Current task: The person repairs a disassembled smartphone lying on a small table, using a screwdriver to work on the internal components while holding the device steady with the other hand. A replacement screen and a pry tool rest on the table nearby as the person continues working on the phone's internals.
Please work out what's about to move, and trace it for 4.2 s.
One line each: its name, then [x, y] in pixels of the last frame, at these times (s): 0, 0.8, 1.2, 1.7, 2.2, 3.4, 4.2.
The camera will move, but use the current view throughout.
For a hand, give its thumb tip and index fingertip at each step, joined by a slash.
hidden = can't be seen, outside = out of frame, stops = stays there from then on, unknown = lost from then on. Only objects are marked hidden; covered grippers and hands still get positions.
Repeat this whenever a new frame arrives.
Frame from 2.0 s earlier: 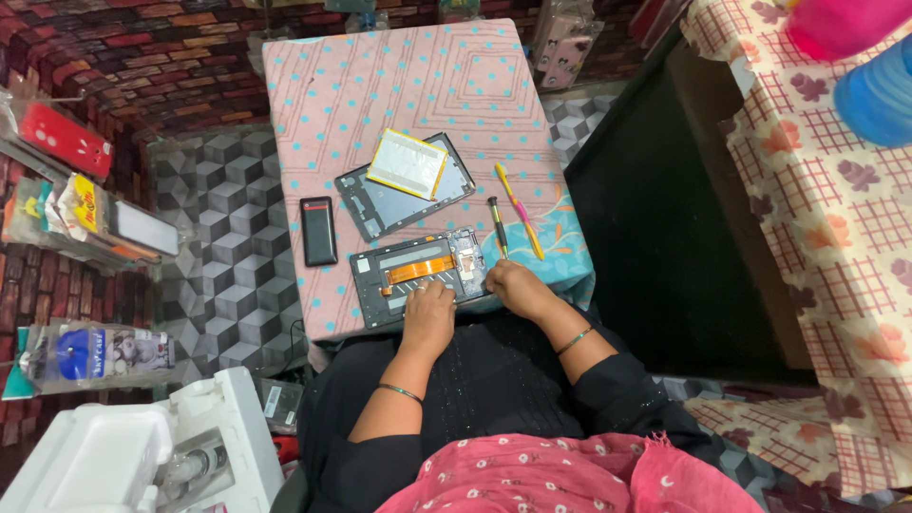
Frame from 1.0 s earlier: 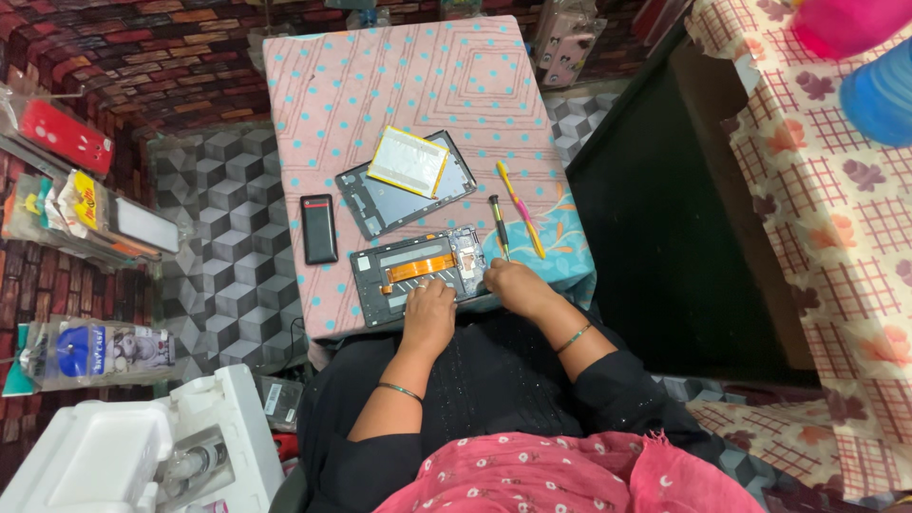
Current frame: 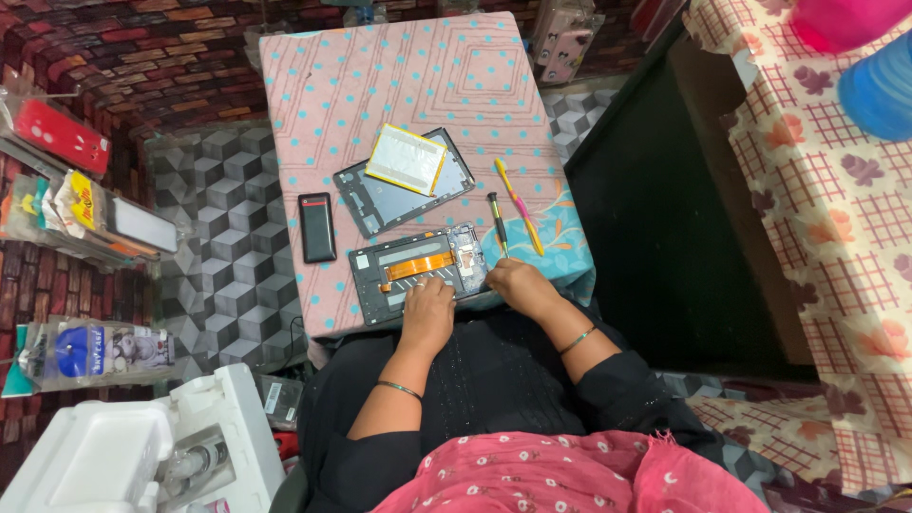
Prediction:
right hand: [494, 286]/[490, 283] [491, 287]/[492, 285] [493, 283]/[489, 280] [488, 287]/[491, 284] [494, 274]/[497, 273] [508, 276]/[507, 274] [493, 285]/[491, 285]

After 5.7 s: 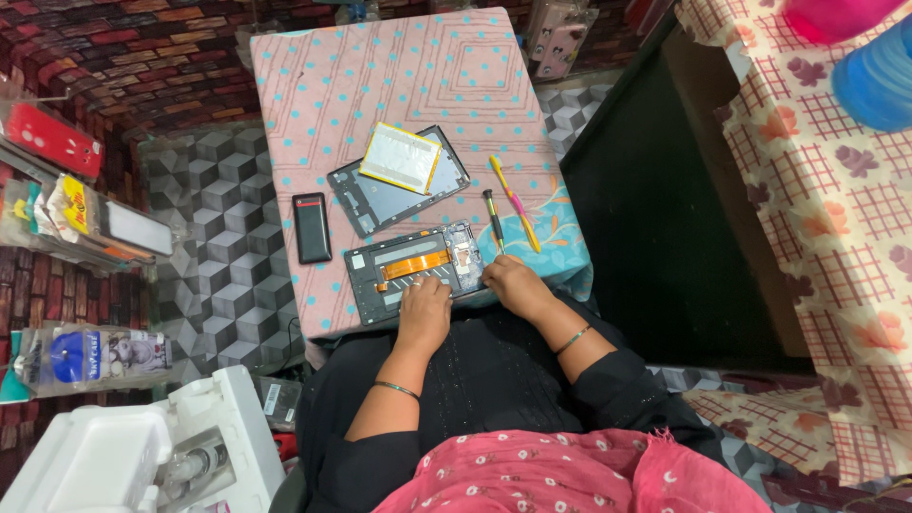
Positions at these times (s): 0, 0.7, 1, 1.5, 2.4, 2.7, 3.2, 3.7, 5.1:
black and green precision screwdriver: [494, 219] [494, 219] [488, 222] [531, 244] [510, 253] [510, 254] [518, 246] [523, 242] [523, 226]
left hand: [449, 302]/[450, 294] [448, 303]/[448, 295] [447, 306]/[445, 296] [462, 309]/[461, 286] [476, 317]/[479, 290] [474, 316]/[479, 290] [471, 318]/[475, 291] [456, 307]/[455, 289] [443, 304]/[445, 299]
right hand: [488, 281]/[486, 280] [500, 245]/[501, 235] [490, 232]/[489, 218] [519, 255]/[524, 242] [503, 253]/[508, 244] [503, 254]/[510, 247] [509, 248]/[514, 238] [518, 243]/[524, 235] [515, 223]/[521, 216]

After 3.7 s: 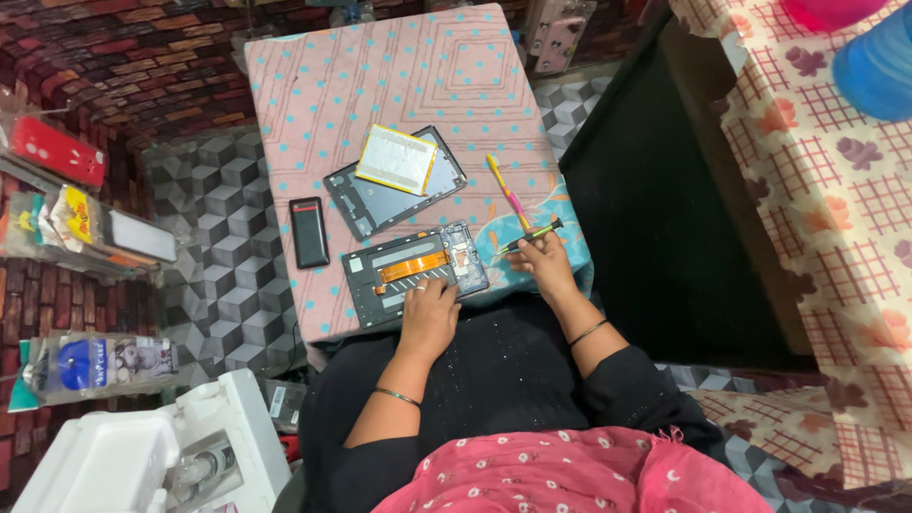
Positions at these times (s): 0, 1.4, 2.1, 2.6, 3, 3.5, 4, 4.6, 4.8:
opened tablet body with orange flex cable: [415, 274] [415, 274] [415, 274] [415, 279] [414, 274] [396, 261] [384, 274] [386, 272] [391, 266]
black and green precision screwdriver: [524, 239] [524, 223] [517, 218] [498, 221] [483, 222] hidden hidden hidden hidden
left hand: [458, 307]/[457, 289] [445, 304]/[447, 298] [356, 320]/[335, 321] [365, 307]/[365, 306] [359, 302]/[367, 297] [317, 317]/[324, 303] [300, 333]/[308, 315] [302, 331]/[311, 312] [310, 320]/[321, 305]
right hand: [520, 241]/[526, 232] [516, 221]/[522, 213] [507, 218]/[514, 208] [492, 229]/[505, 200] [484, 232]/[491, 211] [524, 283]/[506, 251] [518, 307]/[502, 266] [510, 297]/[497, 259] [503, 284]/[490, 253]

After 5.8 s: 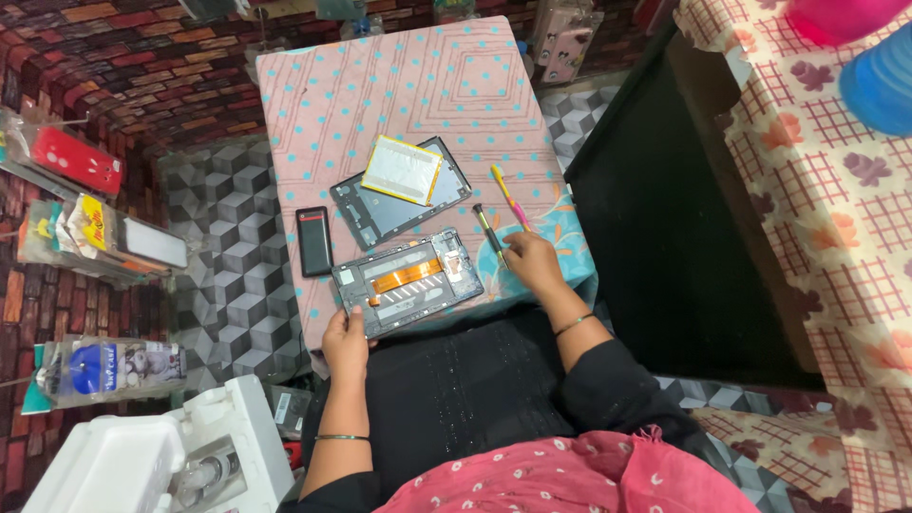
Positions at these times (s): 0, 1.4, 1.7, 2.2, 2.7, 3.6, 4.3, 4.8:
black and green precision screwdriver: [490, 235] [513, 250] [511, 253] [509, 253] [508, 254] [507, 252] [510, 247] [501, 245]
left hand: [356, 304]/[362, 300] [481, 332]/[474, 299] [480, 329]/[474, 298] [481, 327]/[475, 295] [479, 317]/[479, 288] [478, 315]/[477, 294] [475, 315]/[476, 291] [341, 262]/[307, 248]

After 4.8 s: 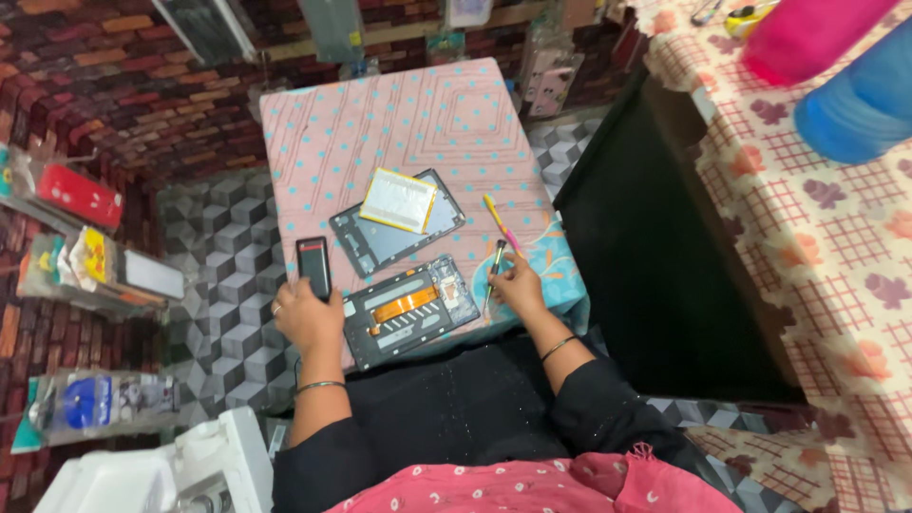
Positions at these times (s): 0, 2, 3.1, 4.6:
left hand: [338, 290]/[304, 277] [452, 330]/[438, 308] [450, 334]/[439, 313] [454, 334]/[444, 314]

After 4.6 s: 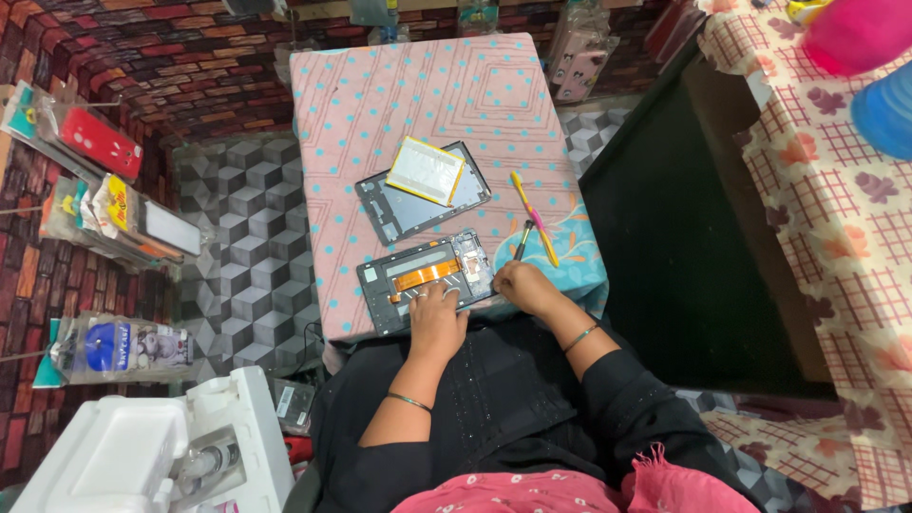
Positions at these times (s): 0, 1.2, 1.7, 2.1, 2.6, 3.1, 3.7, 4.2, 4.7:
right hand: [499, 288]/[496, 285] [501, 288]/[499, 287] [499, 285]/[498, 285] [502, 286]/[499, 284] [502, 289]/[500, 285] [500, 289]/[500, 286] [496, 291]/[497, 290] [484, 295]/[483, 291] [478, 299]/[476, 296]

